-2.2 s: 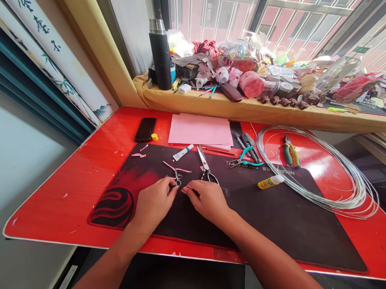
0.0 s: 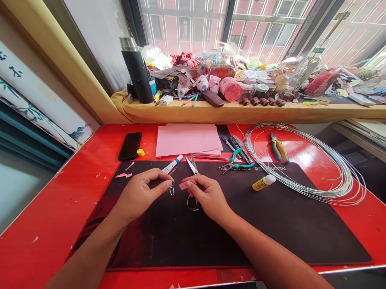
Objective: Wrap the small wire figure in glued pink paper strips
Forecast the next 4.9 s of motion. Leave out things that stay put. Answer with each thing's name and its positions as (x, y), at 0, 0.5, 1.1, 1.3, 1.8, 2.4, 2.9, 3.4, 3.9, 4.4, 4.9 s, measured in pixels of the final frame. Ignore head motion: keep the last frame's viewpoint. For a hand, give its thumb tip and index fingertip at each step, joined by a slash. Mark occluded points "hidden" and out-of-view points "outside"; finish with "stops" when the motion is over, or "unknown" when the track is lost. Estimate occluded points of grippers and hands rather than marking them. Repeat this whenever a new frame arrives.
small wire figure with pink-wrapped limbs: (171, 183) (181, 188) (180, 188) (180, 189) (180, 187) (180, 183) (181, 183) (181, 186) stops
short pink paper strip: (183, 185) (184, 184) (182, 186) (183, 187) (183, 192) (184, 193) (183, 194) (187, 191) stops
left hand: (173, 180)/(172, 182) (181, 186)/(180, 189) (180, 186)/(180, 190) (180, 185)/(179, 190) (179, 186)/(179, 191) (178, 186)/(180, 190) (178, 187)/(180, 190) (166, 173)/(164, 179) (178, 182)/(179, 188) stops
right hand: (186, 182)/(181, 185) (187, 183)/(181, 182) (187, 181)/(178, 187) (189, 179)/(178, 186) (180, 188)/(179, 188) (180, 188)/(182, 188) (180, 188)/(183, 194) (183, 185)/(187, 190) stops

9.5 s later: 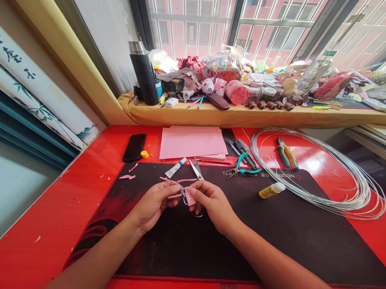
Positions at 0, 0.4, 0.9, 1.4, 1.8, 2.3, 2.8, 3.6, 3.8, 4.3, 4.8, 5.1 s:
short pink paper strip: (190, 197) (191, 198) (189, 200) stops
right hand: (188, 188)/(189, 193) (188, 188)/(189, 194) (186, 192)/(188, 197) (186, 192)/(187, 197) (186, 191)/(186, 197) (188, 189)/(186, 198) (186, 190)/(187, 199) (187, 189)/(187, 199) (187, 190)/(185, 197) (183, 197)/(184, 198) (183, 198)/(183, 198) (185, 194)/(186, 198)

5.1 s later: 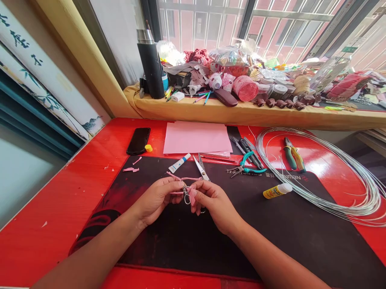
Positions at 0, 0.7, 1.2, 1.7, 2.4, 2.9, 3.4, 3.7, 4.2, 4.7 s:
small wire figure with pink-wrapped limbs: (185, 189) (186, 190) (187, 188) (187, 187) (176, 177) (167, 179) (167, 178) (168, 178) (165, 175) (165, 175)
short pink paper strip: (192, 198) (191, 196) (190, 193) (189, 193) (190, 190) (189, 191) (188, 192) stops
left hand: (187, 183)/(182, 188) (187, 183)/(183, 189) (189, 184)/(183, 190) (189, 184)/(183, 190) (178, 173)/(173, 179) (171, 176)/(165, 181) (167, 175)/(160, 185) (166, 174)/(161, 184) (173, 173)/(171, 179) (193, 194)/(186, 204)

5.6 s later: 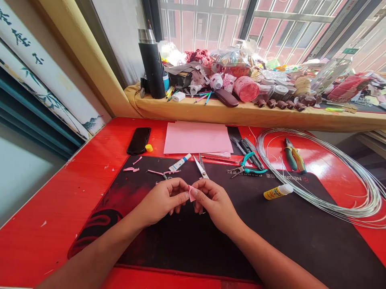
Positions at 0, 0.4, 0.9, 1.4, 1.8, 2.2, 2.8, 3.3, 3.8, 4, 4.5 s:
left hand: (198, 195)/(190, 195) (194, 189)/(190, 188) (186, 189)/(186, 191) (195, 188)/(190, 190) (193, 185)/(188, 190) (197, 191)/(191, 194) (204, 199)/(200, 203) (205, 199)/(202, 206) (200, 193)/(196, 200) (199, 193)/(194, 199) (202, 197)/(198, 205)
right hand: (190, 188)/(191, 194) (191, 188)/(191, 197) (187, 192)/(189, 194) (190, 189)/(193, 198) (188, 190)/(190, 198) (195, 184)/(198, 195) (195, 184)/(198, 193) (195, 182)/(197, 190) (201, 178)/(198, 185) (198, 181)/(200, 190) (196, 182)/(202, 194)

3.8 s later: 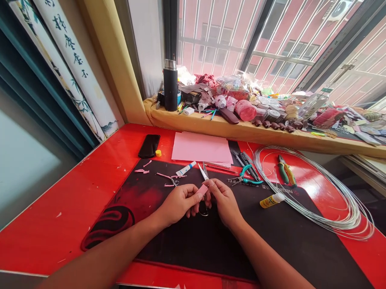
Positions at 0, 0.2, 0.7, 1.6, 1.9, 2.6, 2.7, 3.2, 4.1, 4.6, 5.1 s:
left hand: (208, 192)/(202, 201) (207, 192)/(200, 200) (209, 197)/(204, 206) (208, 199)/(203, 208) (207, 199)/(203, 208) (207, 199)/(205, 209) (207, 199)/(204, 209) (208, 200)/(204, 210) (208, 199)/(204, 209) (206, 190)/(200, 201) (201, 189)/(196, 199)
right hand: (208, 180)/(204, 187) (205, 183)/(206, 192) (204, 184)/(207, 196) (203, 185)/(207, 197) (203, 185)/(206, 197) (203, 186)/(206, 197) (203, 186)/(206, 197) (203, 185)/(206, 198) (203, 185)/(206, 198) (207, 182)/(208, 194) (207, 182)/(207, 192)

